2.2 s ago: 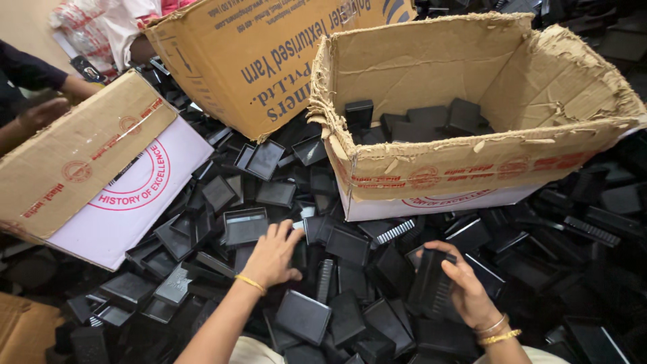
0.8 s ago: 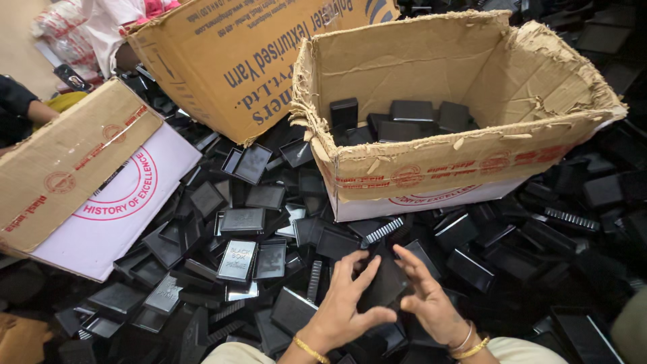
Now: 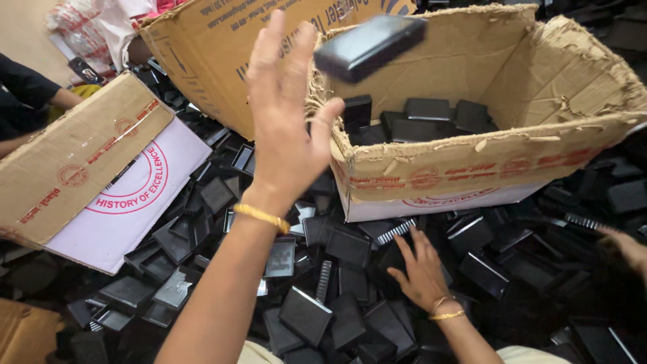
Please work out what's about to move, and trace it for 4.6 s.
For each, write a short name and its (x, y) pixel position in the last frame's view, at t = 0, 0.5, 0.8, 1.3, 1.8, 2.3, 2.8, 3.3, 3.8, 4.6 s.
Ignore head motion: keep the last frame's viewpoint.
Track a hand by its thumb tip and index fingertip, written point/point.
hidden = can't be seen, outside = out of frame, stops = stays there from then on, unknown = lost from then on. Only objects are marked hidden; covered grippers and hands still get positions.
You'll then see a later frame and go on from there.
black plastic case: hidden (352, 249) (323, 249) (316, 258) (382, 285) (390, 275) (386, 96) (388, 124) stops
black plastic case: hidden hidden hidden hidden hidden hidden hidden (375, 268) (397, 269) (384, 276)
black plastic case lid: hidden hidden hidden hidden hidden hidden hidden hidden (328, 233) (382, 275)
left hand: (320, 115)/(305, 65) (338, 235)/(327, 212) (307, 241)/(299, 225) (326, 275)/(308, 252) (387, 313)/(375, 278) (381, 302)/(372, 267) (353, 158)/(363, 106) (326, 230)/(328, 216) (333, 253)/(323, 226) (367, 294)/(363, 268)
right hand: (389, 270)/(396, 239) (398, 262)/(393, 237) (404, 264)/(407, 248) (387, 298)/(388, 256) (394, 309)/(388, 254) (401, 282)/(396, 247) (386, 281)/(395, 248) (394, 265)/(404, 241) (404, 281)/(405, 236) (398, 284)/(393, 262)

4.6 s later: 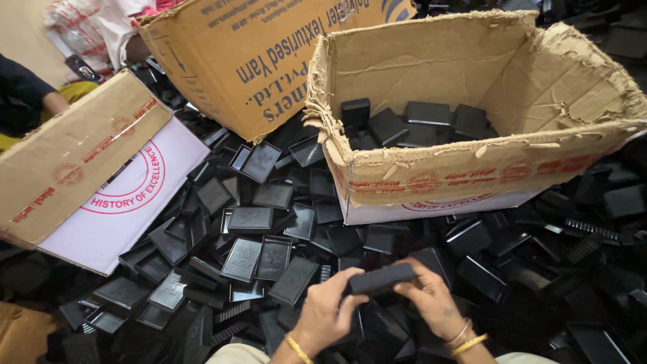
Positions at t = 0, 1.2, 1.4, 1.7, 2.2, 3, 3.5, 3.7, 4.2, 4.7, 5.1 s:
black plastic case: (382, 279) (375, 116) stops
black plastic case lid: hidden (338, 255) (361, 307) (363, 293) (364, 299) (384, 278) hidden hidden hidden hidden hidden
black plastic case: hidden (377, 291) (369, 309) (375, 292) (373, 297) (385, 280) hidden hidden hidden hidden hidden
black plastic case: hidden hidden hidden hidden hidden hidden (420, 269) (437, 258) (398, 270) (387, 277) (384, 280)
black plastic case lid: hidden hidden hidden hidden hidden hidden hidden hidden (371, 269) (376, 277) (376, 282)
left hand: (364, 297)/(361, 270) (323, 271)/(326, 256) (362, 340)/(356, 300) (363, 326)/(359, 292) (365, 335)/(365, 300) (361, 299)/(362, 269) (291, 156)/(283, 146) (310, 231)/(298, 226) (377, 293)/(356, 254) (389, 318)/(373, 268) (384, 320)/(376, 277)
right hand: (395, 287)/(391, 264) (386, 296)/(385, 267) (376, 315)/(368, 275) (386, 322)/(373, 265) (382, 331)/(372, 265) (398, 286)/(397, 267) (414, 283)/(437, 238) (425, 267)/(442, 245) (412, 286)/(397, 262) (389, 316)/(389, 276) (388, 321)/(393, 263)

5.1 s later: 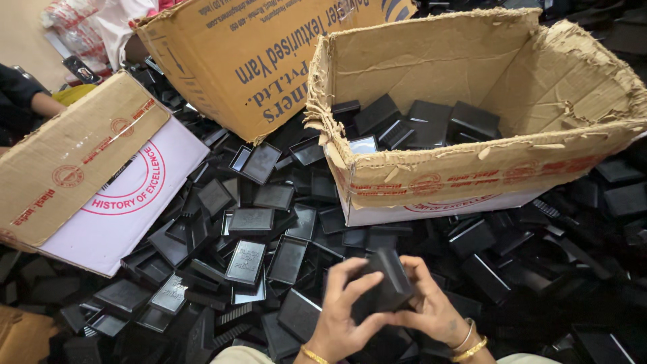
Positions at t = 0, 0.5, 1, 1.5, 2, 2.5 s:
black plastic case: (386, 280) (391, 275) (394, 272) (402, 70) hidden hidden
black plastic case lid: (378, 282) (386, 273) (393, 269) (401, 66) hidden hidden
left hand: (387, 320)/(378, 278) (386, 312)/(368, 270) (370, 296)/(365, 263) (358, 130)/(347, 64) (321, 224)/(307, 205) (310, 238)/(307, 217)
right hand: (391, 321)/(394, 263) (409, 280)/(403, 241) (413, 274)/(407, 258) (364, 299)/(372, 275) (375, 304)/(381, 294) (381, 295)/(385, 254)

